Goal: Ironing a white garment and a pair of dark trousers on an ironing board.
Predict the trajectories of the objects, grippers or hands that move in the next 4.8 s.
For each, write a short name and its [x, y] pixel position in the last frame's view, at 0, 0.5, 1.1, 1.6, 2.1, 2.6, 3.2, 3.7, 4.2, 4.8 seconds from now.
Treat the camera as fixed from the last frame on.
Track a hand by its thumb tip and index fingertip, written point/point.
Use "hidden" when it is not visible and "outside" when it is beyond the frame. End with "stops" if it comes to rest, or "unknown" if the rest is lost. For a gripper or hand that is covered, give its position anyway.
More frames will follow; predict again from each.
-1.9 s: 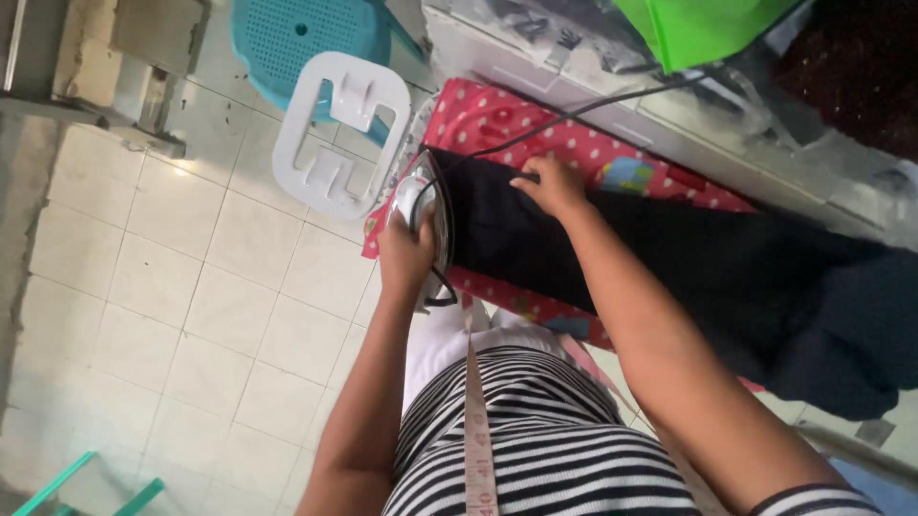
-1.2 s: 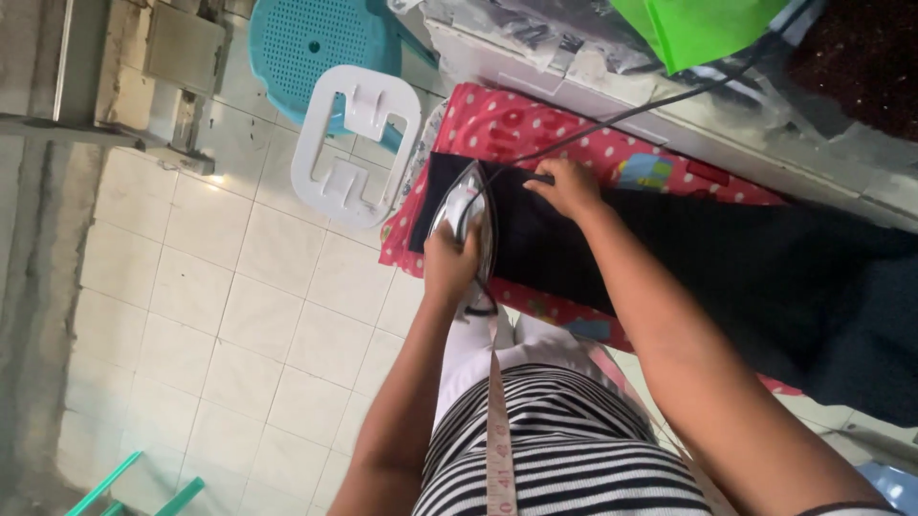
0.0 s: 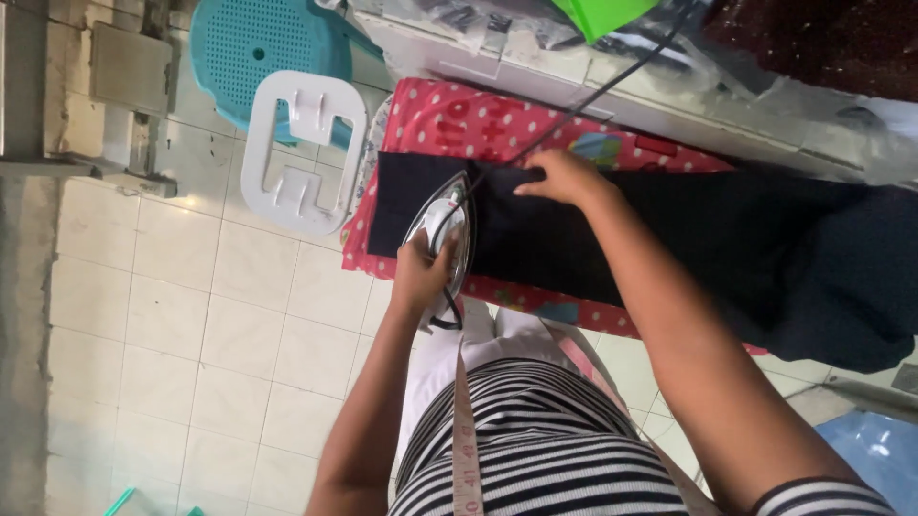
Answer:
white electric iron: [442, 241] [487, 228] [542, 234] [593, 224] [600, 255] [655, 211] [573, 232] [493, 230] [456, 213] [406, 221]
left hand: [455, 240]/[440, 255] [508, 210]/[494, 228] [566, 214]/[549, 233] [614, 203]/[596, 224] [622, 262]/[597, 272] [698, 206]/[654, 212] [606, 229]/[571, 237] [518, 226]/[487, 237] [483, 203]/[456, 216] [436, 210]/[410, 228]
right hand: [519, 190]/[525, 172] [577, 184]/[586, 177] [632, 203]/[644, 181] [689, 199]/[705, 194] [700, 188]/[708, 186] [749, 233]/[762, 214] [635, 238]/[655, 206] [577, 233]/[605, 198] stops

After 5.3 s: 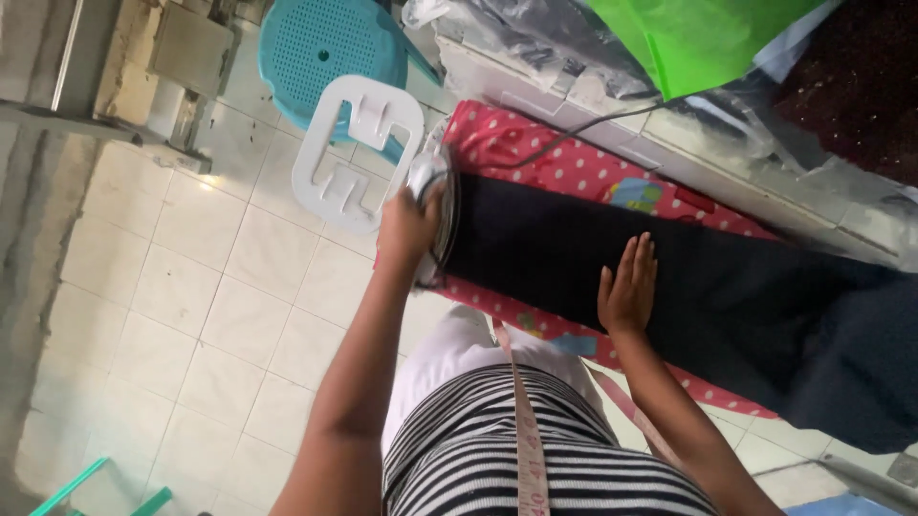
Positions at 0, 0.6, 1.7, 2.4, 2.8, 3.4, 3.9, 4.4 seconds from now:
white electric iron: [427, 212] [416, 223] [357, 166] [386, 175] [481, 205] stops
dark trousers: [688, 298] [688, 298] [688, 298] [688, 298] [654, 278] [642, 277] [643, 264] [668, 271]
left hand: [442, 187]/[418, 206] [426, 204]/[401, 225] [364, 150]/[342, 173] [364, 159]/[325, 132] [454, 231]/[446, 199] [436, 194]/[416, 181] [429, 198]/[407, 189] [426, 197]/[409, 183]
right hand: [606, 266]/[634, 236] [605, 264]/[634, 235] [489, 242]/[501, 204] [424, 225]/[445, 181] [653, 351]/[693, 343] [853, 462]/[867, 463] outside/[907, 416] outside

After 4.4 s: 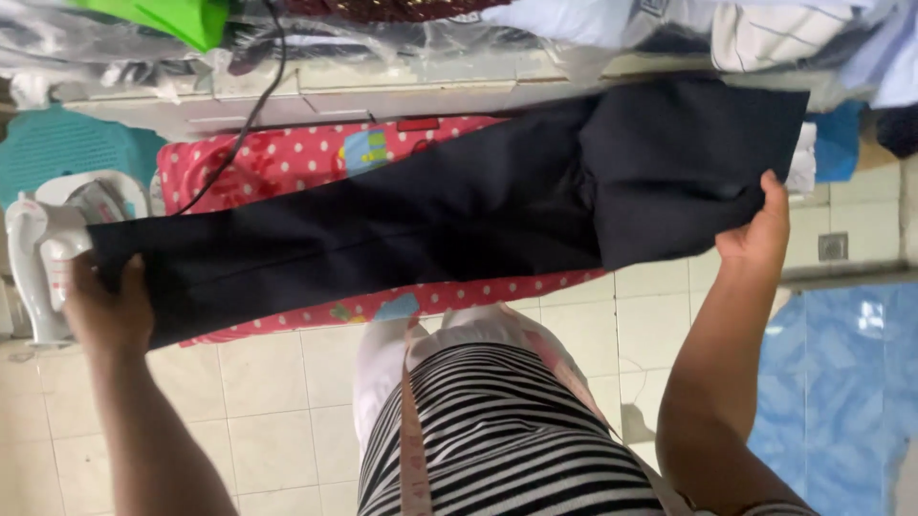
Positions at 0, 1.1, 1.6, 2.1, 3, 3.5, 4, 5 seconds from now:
white electric iron: [60, 258] [60, 258] [60, 258] [60, 258] [11, 244] outside outside [412, 300]
dark trousers: [466, 201] [425, 212] [433, 214] [445, 210] [473, 216] [450, 212] [457, 209] [457, 209]
left hand: [132, 259]/[106, 255] [81, 240]/[39, 221] [119, 247]/[51, 197] unknown
right hand: [766, 172]/[754, 155] [617, 173]/[651, 196] [677, 192]/[684, 178] [621, 262]/[600, 287] [553, 257]/[531, 297] [336, 307]/[345, 297] [228, 290]/[227, 277] [329, 242]/[365, 228]

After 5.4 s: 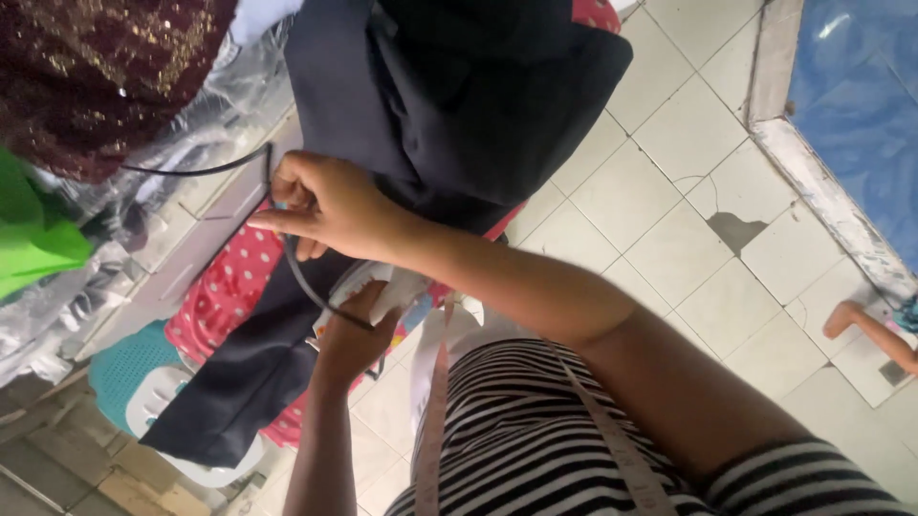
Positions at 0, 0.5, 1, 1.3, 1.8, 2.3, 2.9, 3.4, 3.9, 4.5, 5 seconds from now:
white electric iron: [376, 291] [399, 262] [456, 229] [489, 212] [400, 269] [392, 238] [394, 242] [381, 181] [376, 185] [379, 108] [320, 225]
dark trousers: [402, 172] [384, 164] [392, 146] [412, 137] [384, 167] [384, 167] [391, 174] [441, 163] [444, 165] [447, 177] [429, 181]
left hand: [401, 309]/[393, 286] [414, 280]/[386, 278] [479, 237]/[451, 229] [517, 217]/[490, 205] [416, 274]/[389, 277] [392, 220]/[381, 240] [404, 225]/[397, 245] [384, 144]/[379, 169] [387, 160]/[371, 164] [389, 63]/[380, 72] [324, 214]/[308, 208]
right hand: [257, 222]/[279, 198] [460, 165]/[477, 154] [471, 119]/[469, 118] [542, 88]/[533, 64] [527, 229]/[522, 214] [453, 230]/[447, 192] [439, 59]/[457, 48] [608, 149]/[617, 131] [582, 158]/[598, 133] [584, 161]/[600, 136] [575, 161]/[592, 138]

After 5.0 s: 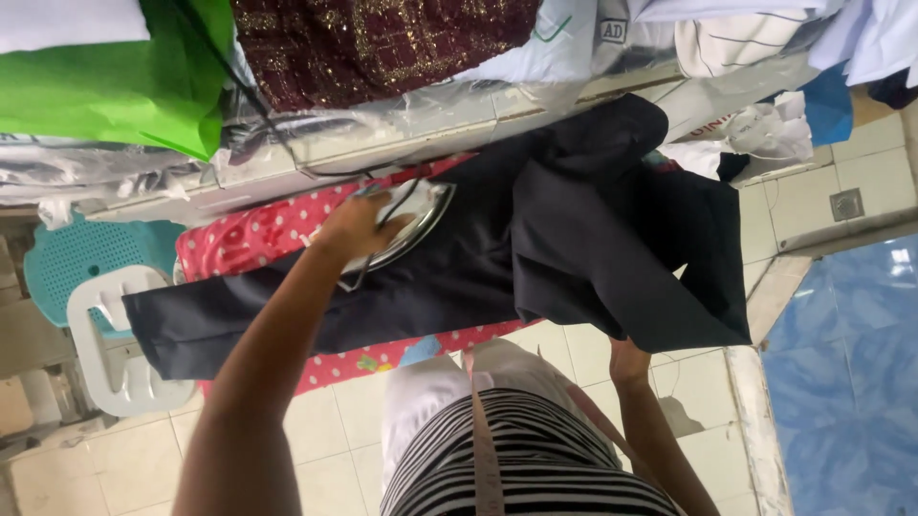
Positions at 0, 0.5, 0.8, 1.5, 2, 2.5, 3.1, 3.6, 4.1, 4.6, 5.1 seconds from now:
white electric iron: [390, 226] [476, 190] [433, 277] [386, 317] [389, 303] [121, 439] [76, 358] [61, 349] [76, 356] stops
dark trousers: [495, 244] [502, 262] [495, 243] [477, 239] [483, 238] [463, 246] [463, 246] [463, 246] [440, 253] [451, 258] [430, 262]
left hand: [407, 222]/[391, 208] [510, 168]/[490, 169] [465, 272]/[444, 268] [414, 317]/[394, 318] [426, 291]/[406, 288] [117, 413]/[125, 423] [61, 336]/[77, 356] [110, 337]/[22, 352] [160, 320]/[158, 313] [198, 299]/[178, 277] [217, 286]/[232, 276]
right hand: [630, 302]/[650, 291] [628, 300]/[647, 292] [626, 297]/[644, 287] [616, 292]/[634, 281] [610, 295]/[632, 292] [403, 286]/[406, 252] [383, 283]/[393, 245] [411, 299]/[427, 260] [608, 330]/[639, 317] [723, 304]/[716, 322] [340, 442]/[322, 413]

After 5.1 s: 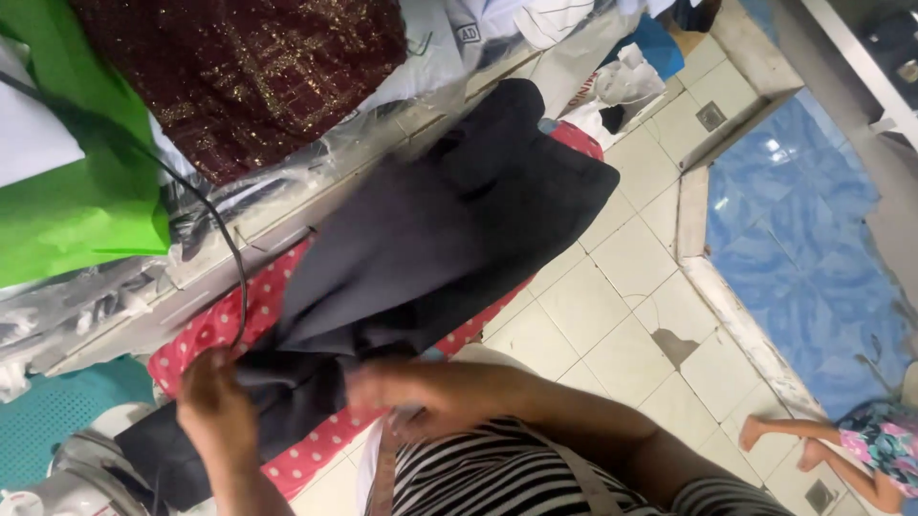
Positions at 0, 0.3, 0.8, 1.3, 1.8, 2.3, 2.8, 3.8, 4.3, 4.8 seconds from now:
dark trousers: [402, 272] [400, 272] [411, 264] [457, 251] [464, 239] [455, 256] [466, 247] [442, 261] [447, 258] [431, 270]
left hand: [215, 363]/[225, 350] [220, 357]/[197, 362] [239, 395]/[208, 391] [285, 497]/[277, 483] [204, 411]/[205, 416] [231, 479]/[247, 478] [198, 446]/[203, 453] [219, 442]/[207, 455] [132, 449]/[123, 444] [248, 467]/[243, 466]
right hand: [392, 417]/[365, 404] [550, 246]/[544, 247] [613, 139]/[608, 138] [634, 160]/[661, 147] [505, 257]/[515, 293] [521, 262]/[527, 280] [533, 269]/[538, 278] [425, 267]/[414, 237] [427, 267]/[415, 235] [315, 340]/[323, 332]

